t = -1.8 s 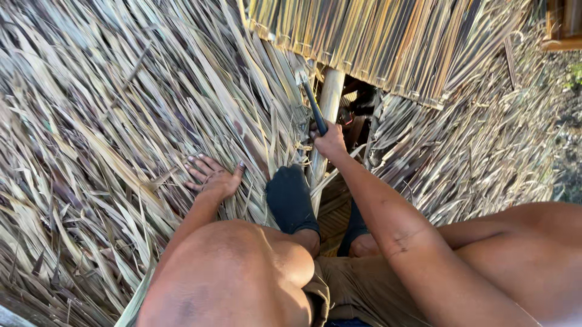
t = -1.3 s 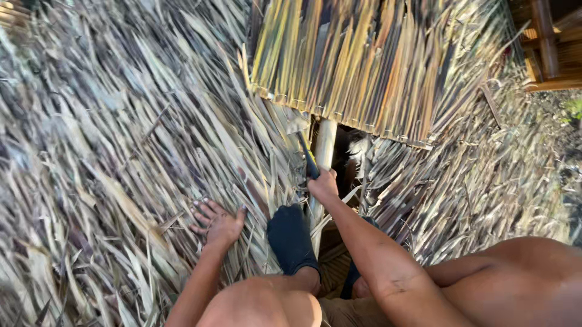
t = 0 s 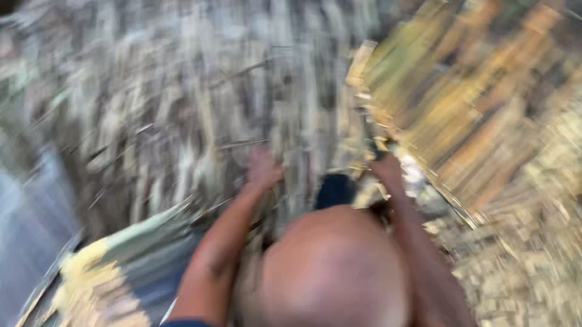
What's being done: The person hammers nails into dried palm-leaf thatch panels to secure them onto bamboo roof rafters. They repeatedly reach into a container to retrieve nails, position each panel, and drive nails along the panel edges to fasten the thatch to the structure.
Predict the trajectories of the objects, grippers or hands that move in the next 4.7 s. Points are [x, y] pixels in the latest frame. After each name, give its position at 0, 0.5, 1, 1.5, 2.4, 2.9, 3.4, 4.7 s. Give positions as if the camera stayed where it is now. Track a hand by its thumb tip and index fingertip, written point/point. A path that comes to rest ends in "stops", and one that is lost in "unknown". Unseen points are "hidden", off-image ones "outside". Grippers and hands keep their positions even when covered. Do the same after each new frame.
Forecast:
claw hammer with black and yellow handle: [371, 138] [330, 126] outside outside outside outside outside hidden
dried palm-leaf thatch panel: [127, 272] [127, 272] [127, 272] [147, 301] outside [19, 304] hidden hidden
left hand: [287, 165]/[273, 148] [306, 194]/[281, 148] outside [125, 295]/[50, 310] [72, 324]/[38, 325] outside outside [281, 197]/[258, 156]
right hand: [362, 160]/[372, 167] [354, 179]/[351, 138] outside outside outside [235, 177]/[223, 163] [171, 195]/[159, 181] [376, 166]/[394, 172]

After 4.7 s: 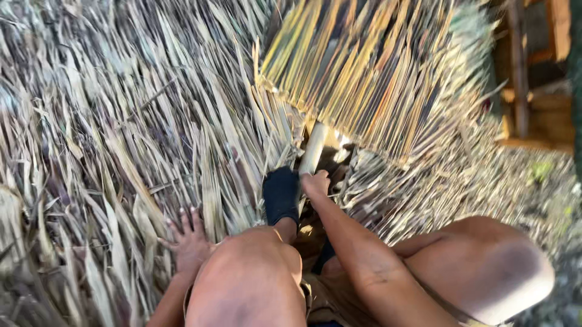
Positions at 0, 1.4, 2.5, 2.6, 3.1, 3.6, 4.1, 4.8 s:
bunch of loose dried leaf scraps: hidden [279, 210] [283, 238] [282, 246] [286, 204] [274, 175] [269, 202] [285, 205]
left hand: [231, 239]/[192, 209] [250, 214]/[214, 191] [281, 172]/[279, 167] [282, 178]/[283, 172] [272, 153]/[273, 151] [268, 177]/[271, 169] [253, 186]/[259, 180] [257, 215]/[261, 197]
right hand: [307, 174]/[323, 172] [313, 164]/[323, 168] [296, 245]/[299, 245] [304, 242]/[303, 243] [303, 213]/[302, 212] [271, 193]/[272, 187] [263, 220]/[259, 216] [289, 228]/[282, 228]

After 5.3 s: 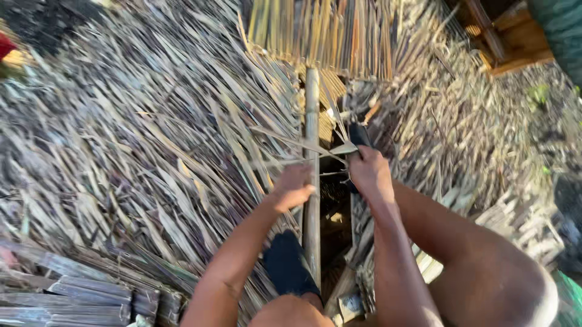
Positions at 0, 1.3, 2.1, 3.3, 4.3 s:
bunch of loose dried leaf scraps: [327, 145] [129, 121] hidden hidden hidden
left hand: [304, 188]/[306, 175] [122, 130]/[113, 133] outside outside outside
right hand: [359, 162]/[353, 163] [285, 158]/[280, 145] outside outside outside

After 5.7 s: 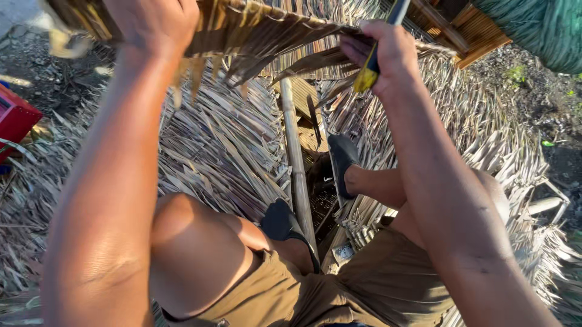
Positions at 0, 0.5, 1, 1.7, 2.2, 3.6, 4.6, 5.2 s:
claw hammer with black and yellow handle: [384, 38] [367, 27] [388, 54] [395, 108] [410, 79] [390, 31] hidden [395, 64]
dried palm-leaf thatch panel: [264, 32] [303, 16] [306, 40] [316, 85] [318, 59] [316, 7] hidden [357, 38]
right hand: [369, 22]/[365, 25] [378, 13]/[380, 14] [367, 60]/[372, 59] [391, 84]/[395, 81] [400, 58]/[401, 53] [375, 31]/[381, 27] [354, 145]/[353, 152] [389, 45]/[390, 44]

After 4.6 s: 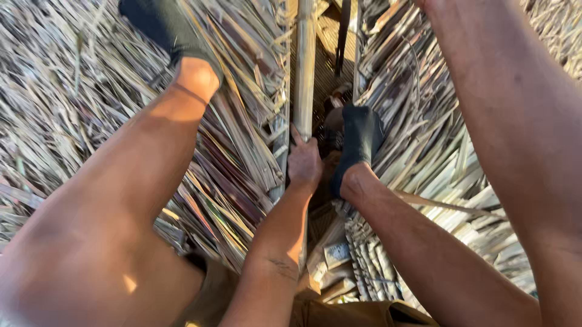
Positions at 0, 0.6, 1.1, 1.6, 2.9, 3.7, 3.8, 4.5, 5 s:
left hand: [313, 159]/[313, 149] [312, 151]/[313, 145] [336, 57]/[340, 47] outside outside outside outside outside outside
right hand: [350, 105]/[349, 113] outside outside outside outside outside outside outside outside

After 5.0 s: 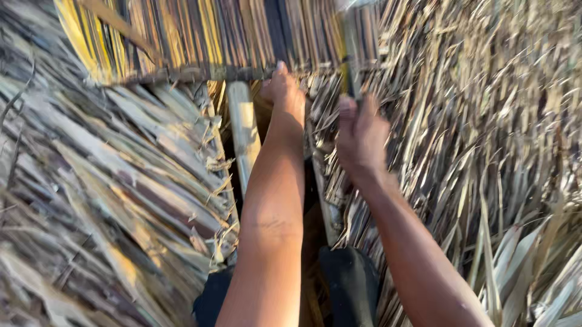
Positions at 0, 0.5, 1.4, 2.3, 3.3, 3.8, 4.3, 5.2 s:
claw hammer with black and yellow handle: [347, 64] [342, 77] outside outside [365, 188] [285, 67] [286, 49] [290, 65]
dried palm-leaf thatch panel: [227, 38] [249, 34] outside outside outside outside [282, 22] [284, 15]
right hand: [347, 100]/[356, 99] [350, 95]/[350, 103] outside outside [366, 215]/[360, 223] [295, 97]/[299, 101] [294, 81]/[300, 99] [298, 86]/[303, 105]

